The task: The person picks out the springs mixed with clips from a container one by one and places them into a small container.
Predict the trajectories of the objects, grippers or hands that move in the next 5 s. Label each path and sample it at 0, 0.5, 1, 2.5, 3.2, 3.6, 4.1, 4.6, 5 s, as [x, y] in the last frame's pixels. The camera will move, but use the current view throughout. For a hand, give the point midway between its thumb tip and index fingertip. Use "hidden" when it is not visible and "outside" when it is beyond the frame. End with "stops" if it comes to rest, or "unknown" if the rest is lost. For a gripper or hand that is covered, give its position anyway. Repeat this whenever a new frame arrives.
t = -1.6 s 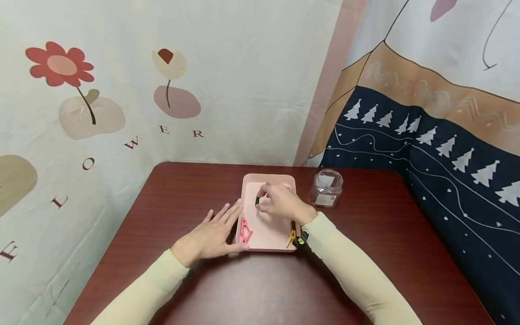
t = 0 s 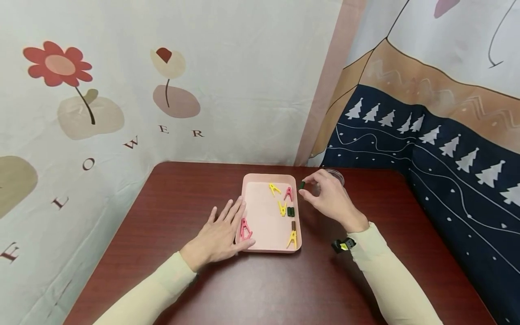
dark green spring: [302, 185] [316, 180] [327, 179] hidden hidden hidden hidden hidden hidden
right hand: [296, 188] [310, 183] [321, 180] [322, 177] [319, 181] [310, 184] [294, 192] [278, 206] [277, 212]

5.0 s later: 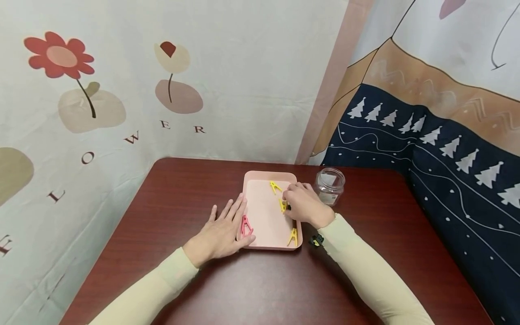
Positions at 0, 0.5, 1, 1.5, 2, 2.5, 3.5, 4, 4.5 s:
dark green spring: [288, 208] [287, 209] [285, 210] [282, 206] [285, 206] [287, 201] [316, 179] [329, 176] [333, 177]
right hand: [278, 210] [279, 213] [275, 214] [273, 208] [275, 209] [280, 203] [308, 181] [323, 177] [326, 177]

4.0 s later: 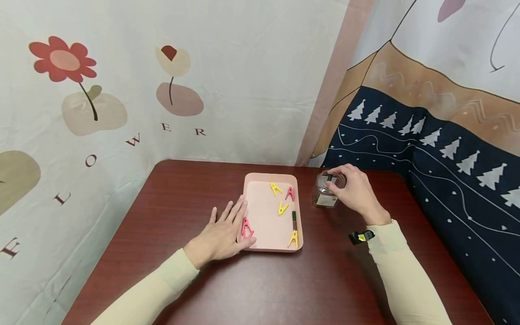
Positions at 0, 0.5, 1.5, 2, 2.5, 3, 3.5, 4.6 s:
right hand: [323, 178] [326, 179] [326, 178] [322, 180] [312, 186] [302, 192] [291, 205] [284, 211]

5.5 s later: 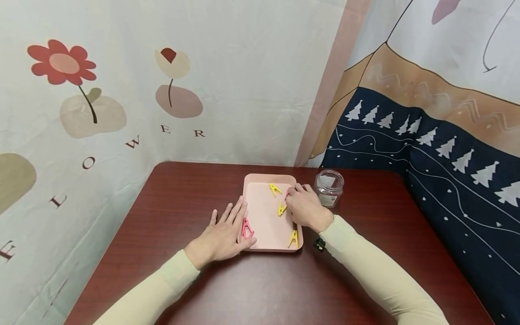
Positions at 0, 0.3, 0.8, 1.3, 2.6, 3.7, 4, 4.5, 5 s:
dark green spring: hidden hidden [291, 208] [295, 202] [318, 179] [330, 179] [331, 179] hidden hidden
right hand: [283, 210] [283, 211] [284, 209] [288, 204] [313, 180] [325, 180] stops

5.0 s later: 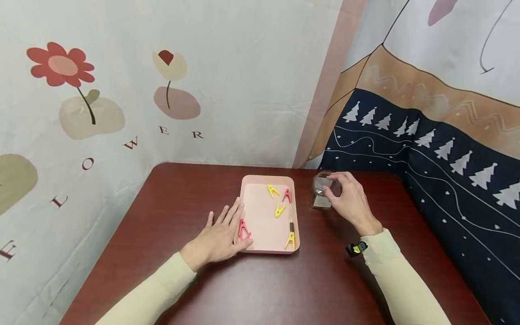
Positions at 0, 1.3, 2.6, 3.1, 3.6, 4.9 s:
right hand: [320, 184] [295, 203] [283, 224] [280, 222] [280, 225] [283, 228]

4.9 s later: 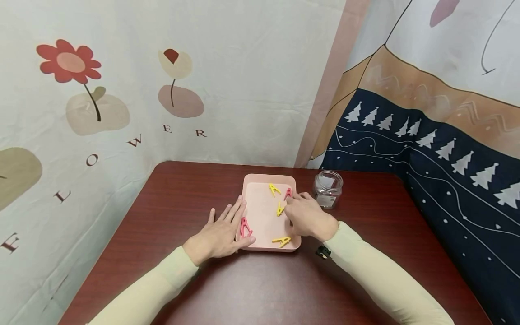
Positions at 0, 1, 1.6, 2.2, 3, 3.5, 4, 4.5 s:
brown spring: [291, 223] [291, 208] [297, 203] [311, 193] [322, 180] [328, 180] [329, 179] hidden
right hand: [285, 227] [284, 211] [290, 205] [304, 195] [318, 183] [323, 182] stops

